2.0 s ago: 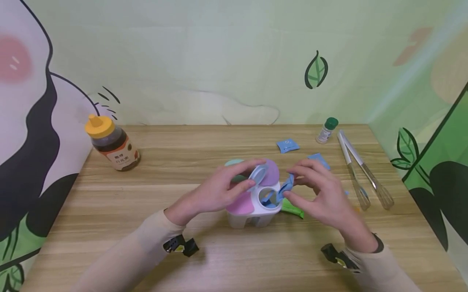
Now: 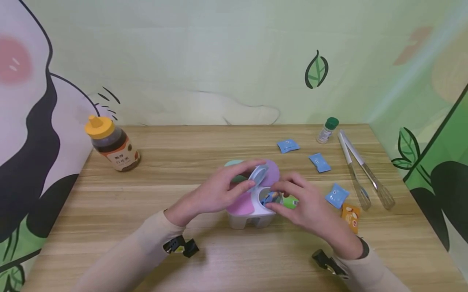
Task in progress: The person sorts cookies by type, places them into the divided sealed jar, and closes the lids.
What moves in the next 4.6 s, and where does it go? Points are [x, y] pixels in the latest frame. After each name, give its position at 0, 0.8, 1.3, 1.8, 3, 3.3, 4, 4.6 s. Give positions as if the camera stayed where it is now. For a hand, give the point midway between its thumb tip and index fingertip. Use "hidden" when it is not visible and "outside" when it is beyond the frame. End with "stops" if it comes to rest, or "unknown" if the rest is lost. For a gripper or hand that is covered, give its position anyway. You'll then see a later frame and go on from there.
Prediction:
right hand: [262, 194] [265, 200] [265, 203] [269, 197] [271, 202] [276, 191] [293, 175] [308, 169]

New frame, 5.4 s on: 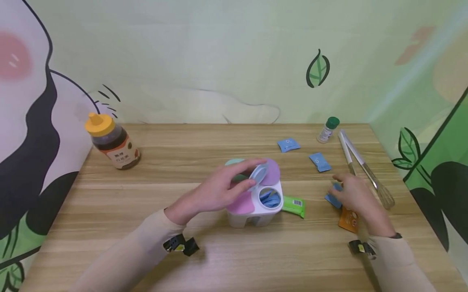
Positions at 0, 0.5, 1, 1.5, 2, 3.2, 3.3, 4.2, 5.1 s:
blue cookie packet: [334, 196] [333, 197] [332, 198] [330, 197] [327, 195] [306, 183] [305, 184] [292, 184] [273, 196]
right hand: [320, 180] [321, 185] [317, 187] [317, 187] [318, 185] [305, 175] [304, 174] [293, 179] [278, 187]

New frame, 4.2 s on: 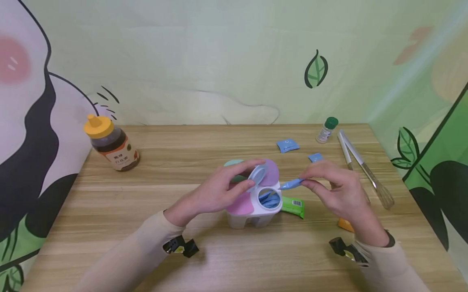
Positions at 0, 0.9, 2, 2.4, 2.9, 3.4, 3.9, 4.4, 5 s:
blue cookie packet: [291, 184] [272, 196] [267, 197] [266, 198] [264, 198] [265, 198] [267, 198] [268, 197] hidden
right hand: [292, 179] [277, 188] [270, 189] [271, 192] [260, 195] [264, 195] [269, 192] [274, 178] [286, 163]

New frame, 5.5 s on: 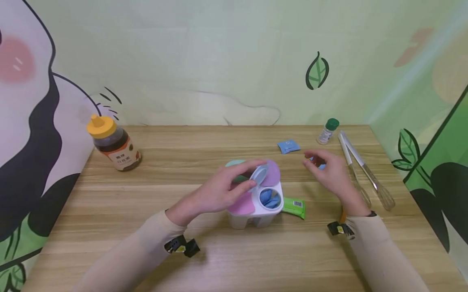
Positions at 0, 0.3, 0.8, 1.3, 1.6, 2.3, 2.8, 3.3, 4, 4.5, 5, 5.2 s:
blue cookie packet: [322, 165] [322, 165] [318, 159] [318, 160] [318, 159] [317, 163] [316, 163] [316, 163] [311, 166] [308, 166] [305, 167] [304, 168]
right hand: [297, 157] [301, 154] [305, 155] [307, 156] [307, 157] [309, 159] [309, 160] [308, 161] [306, 162] [304, 163] [302, 165] [301, 166]

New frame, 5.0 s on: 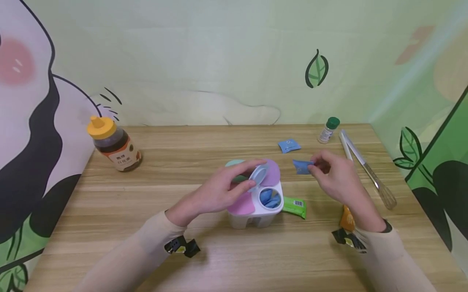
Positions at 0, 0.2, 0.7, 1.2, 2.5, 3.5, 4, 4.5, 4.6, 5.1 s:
blue cookie packet: [303, 167] [302, 168] [298, 171] [292, 176] [272, 192] [268, 195] [268, 198] stops
right hand: [302, 164] [301, 165] [297, 166] [291, 172] [273, 184] [267, 187] [268, 191] [268, 192] [267, 192] [265, 196]

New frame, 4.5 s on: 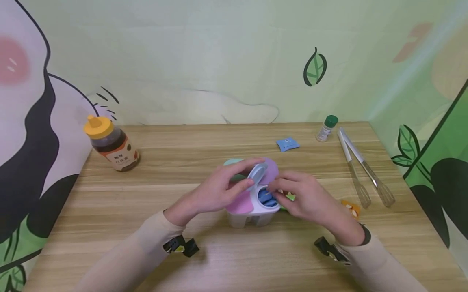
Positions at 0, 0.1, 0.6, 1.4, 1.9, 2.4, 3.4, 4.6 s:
right hand: [266, 190] [266, 191] [264, 195] [266, 200] [272, 187] [276, 165] [281, 142] [279, 144]

